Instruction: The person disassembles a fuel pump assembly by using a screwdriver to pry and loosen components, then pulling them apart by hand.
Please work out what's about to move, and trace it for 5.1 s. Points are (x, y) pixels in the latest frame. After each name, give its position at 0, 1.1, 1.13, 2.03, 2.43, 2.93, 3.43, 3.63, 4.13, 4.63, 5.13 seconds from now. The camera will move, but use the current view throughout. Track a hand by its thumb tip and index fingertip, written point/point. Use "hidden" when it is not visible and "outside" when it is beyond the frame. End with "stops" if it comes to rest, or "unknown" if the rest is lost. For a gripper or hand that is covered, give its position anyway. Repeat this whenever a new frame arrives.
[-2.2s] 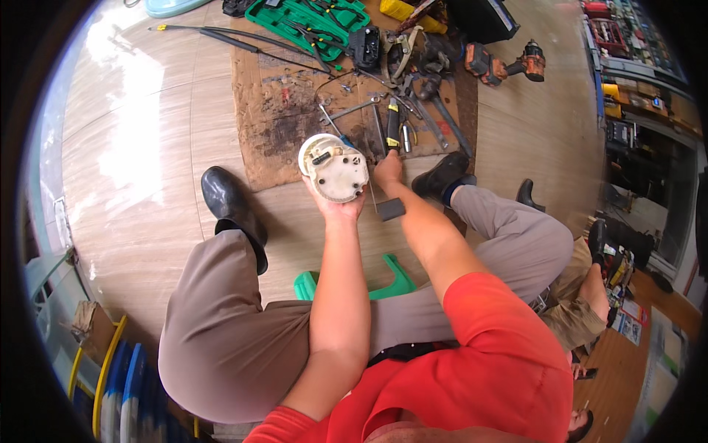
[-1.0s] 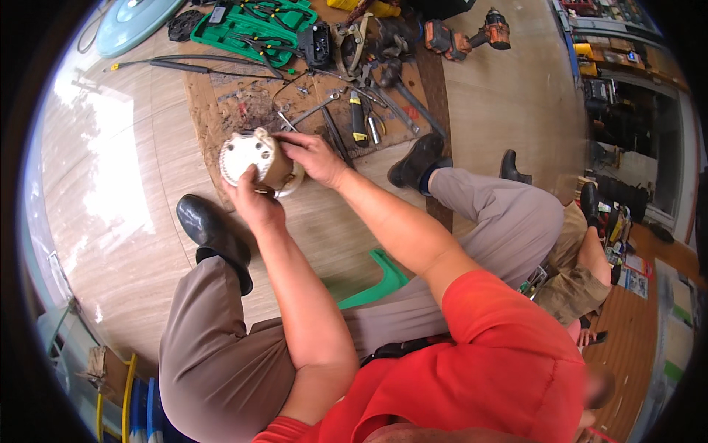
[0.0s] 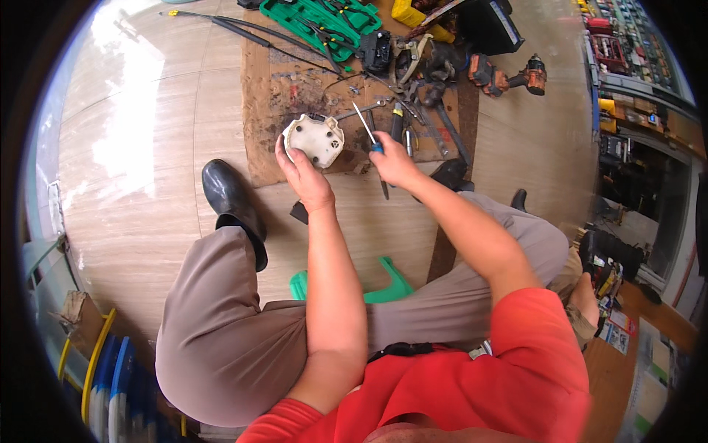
blue-handled screwdriver: (371, 134) (331, 165) (330, 166) (356, 199) (355, 199) (362, 195) (365, 207) (367, 207) (350, 163) (314, 161) (379, 146)
left hand: (291, 147)/(283, 134) (312, 135)/(296, 125) (312, 135)/(296, 125) (304, 138)/(291, 130) (303, 141)/(290, 133) (304, 142)/(290, 134) (302, 139)/(288, 131) (302, 138)/(288, 131) (300, 141)/(291, 131) (303, 140)/(293, 132) (297, 145)/(288, 135)
right hand: (369, 153)/(374, 139) (373, 174)/(351, 151) (374, 175)/(350, 151) (358, 179)/(346, 153) (351, 179)/(336, 156) (350, 177)/(335, 157) (343, 177)/(334, 156) (344, 176)/(335, 153) (344, 161)/(348, 154) (335, 156)/(340, 154) (365, 117)/(363, 118)

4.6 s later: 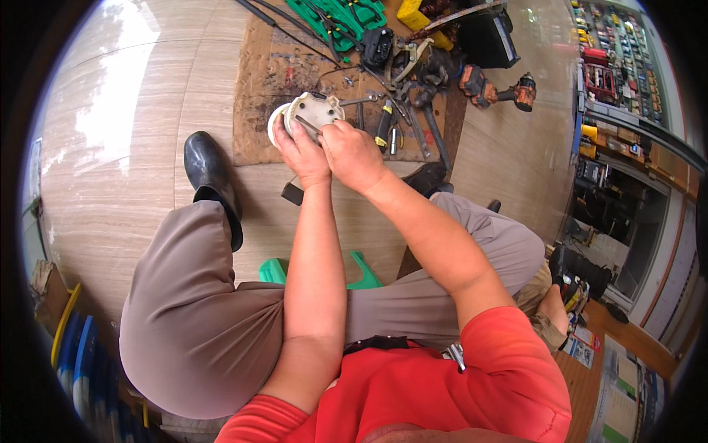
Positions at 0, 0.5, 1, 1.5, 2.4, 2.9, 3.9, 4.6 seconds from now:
white fuel pump assembly: (306, 119) (308, 121) (292, 129) (286, 129) (299, 123) stops
blue-handled screwdriver: (316, 131) (372, 132) (335, 146) (339, 145) (363, 125) (342, 128) (371, 122) (364, 127)
left hand: (293, 122)/(282, 113) (286, 126)/(278, 116) (266, 138)/(260, 130) (260, 144)/(256, 137) (275, 134)/(268, 124) (285, 130)/(275, 121) stops
right hand: (323, 141)/(329, 139) (357, 107)/(354, 109) (326, 127)/(332, 132) (328, 126)/(335, 131) (347, 104)/(345, 106) (328, 133)/(329, 128) (350, 112)/(353, 112) (342, 112)/(348, 115)

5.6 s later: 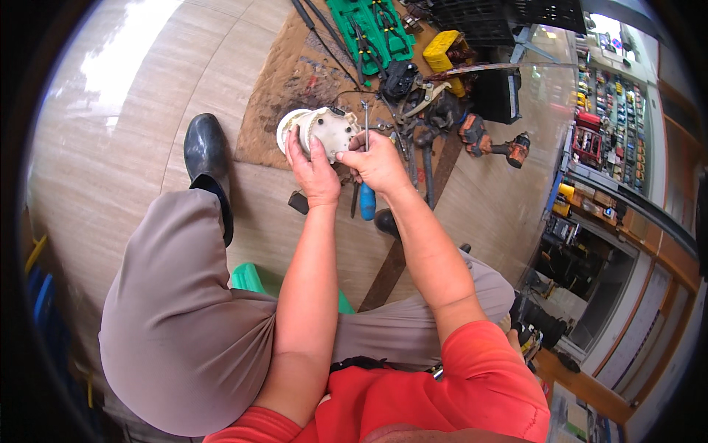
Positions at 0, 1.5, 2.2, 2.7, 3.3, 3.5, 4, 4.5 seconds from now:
right hand: (336, 155)/(349, 150) (363, 157)/(360, 131) (363, 151)/(357, 128) (358, 150)/(358, 127) (361, 150)/(360, 129) (363, 151)/(359, 130) (355, 148)/(359, 125) (354, 148)/(357, 127)

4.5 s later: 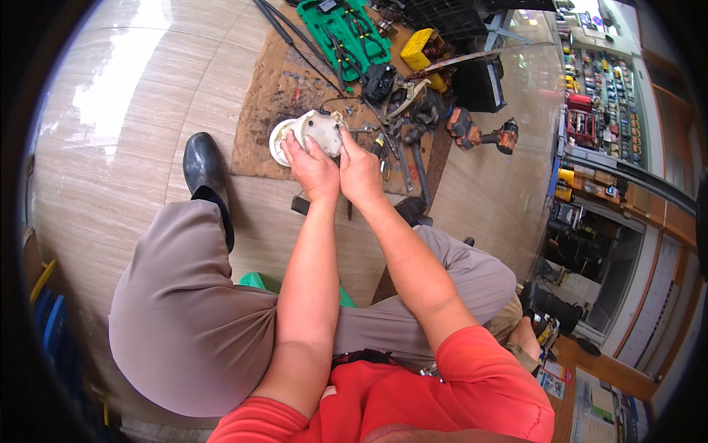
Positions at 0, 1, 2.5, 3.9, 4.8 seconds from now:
blue-handled screwdriver: (350, 158) (351, 144) (351, 142) (361, 153) (355, 158)
right hand: (340, 150)/(341, 130) (334, 135)/(345, 132) (340, 135)/(346, 133) (353, 145)/(343, 125) (345, 143)/(342, 121)

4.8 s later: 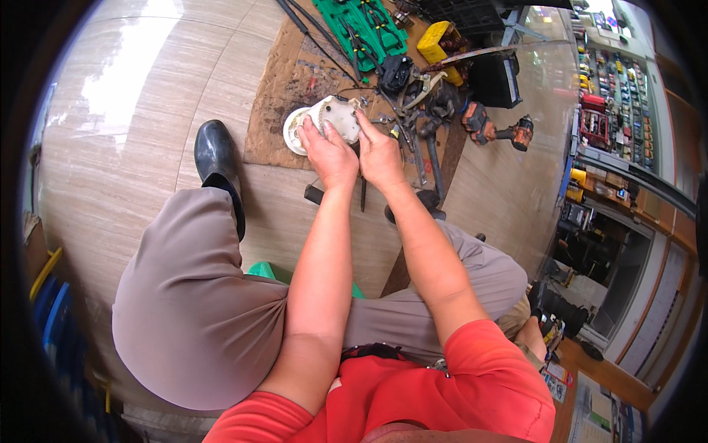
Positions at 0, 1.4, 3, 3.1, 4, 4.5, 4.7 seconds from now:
white fuel pump assembly: (326, 123) (328, 124) (327, 124) (327, 125) (324, 118) (300, 123) (308, 123)
blue-handled screwdriver: (371, 148) (372, 145) (370, 126) (370, 127) (362, 130) (351, 167) (344, 149)
left hand: (328, 123)/(307, 116) (325, 125)/(306, 118) (324, 127)/(303, 120) (324, 127)/(303, 119) (305, 112)/(293, 108) (268, 115)/(261, 112) (281, 116)/(273, 114)
right hand: (360, 133)/(358, 111) (363, 135)/(356, 115) (355, 120)/(361, 116) (355, 120)/(361, 116) (334, 107)/(345, 109) (345, 143)/(347, 147) (340, 127)/(345, 128)

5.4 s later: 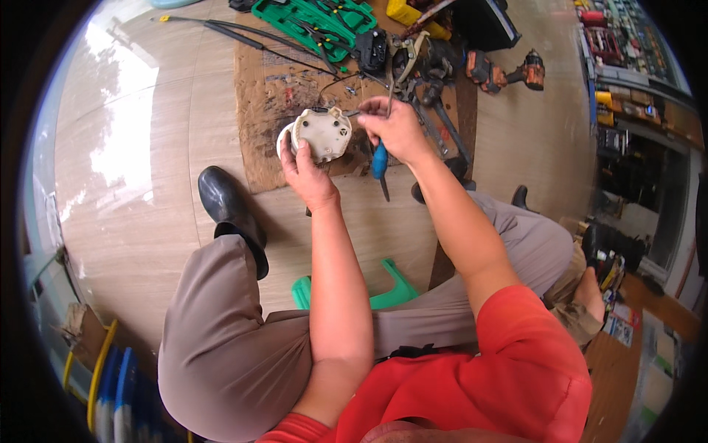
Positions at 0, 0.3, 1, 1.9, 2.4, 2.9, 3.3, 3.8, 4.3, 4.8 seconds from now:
white fuel pump assembly: (317, 135) (316, 135) (313, 138) (314, 138) (316, 135) (316, 134) (319, 138) (338, 110) (405, 129) (401, 133)
blue-handled screwdriver: (385, 131) (363, 142) (354, 133) (354, 125) (342, 109) (343, 110) (376, 143) (424, 160) (465, 212) (460, 208)
left hand: (301, 142)/(289, 129) (310, 138)/(296, 130) (317, 134)/(301, 126) (320, 132)/(303, 123) (320, 131)/(303, 123) (314, 130)/(303, 120) (295, 148)/(299, 138) (321, 145)/(336, 110) (375, 148)/(397, 119) (373, 169)/(384, 111)
right hand: (358, 118)/(359, 114) (343, 148)/(341, 138) (342, 151)/(345, 139) (346, 148)/(345, 137) (346, 147)/(349, 117) (330, 138)/(338, 114) (339, 120)/(338, 117) (397, 158)/(384, 125) (444, 197)/(451, 161) (430, 199)/(444, 159)

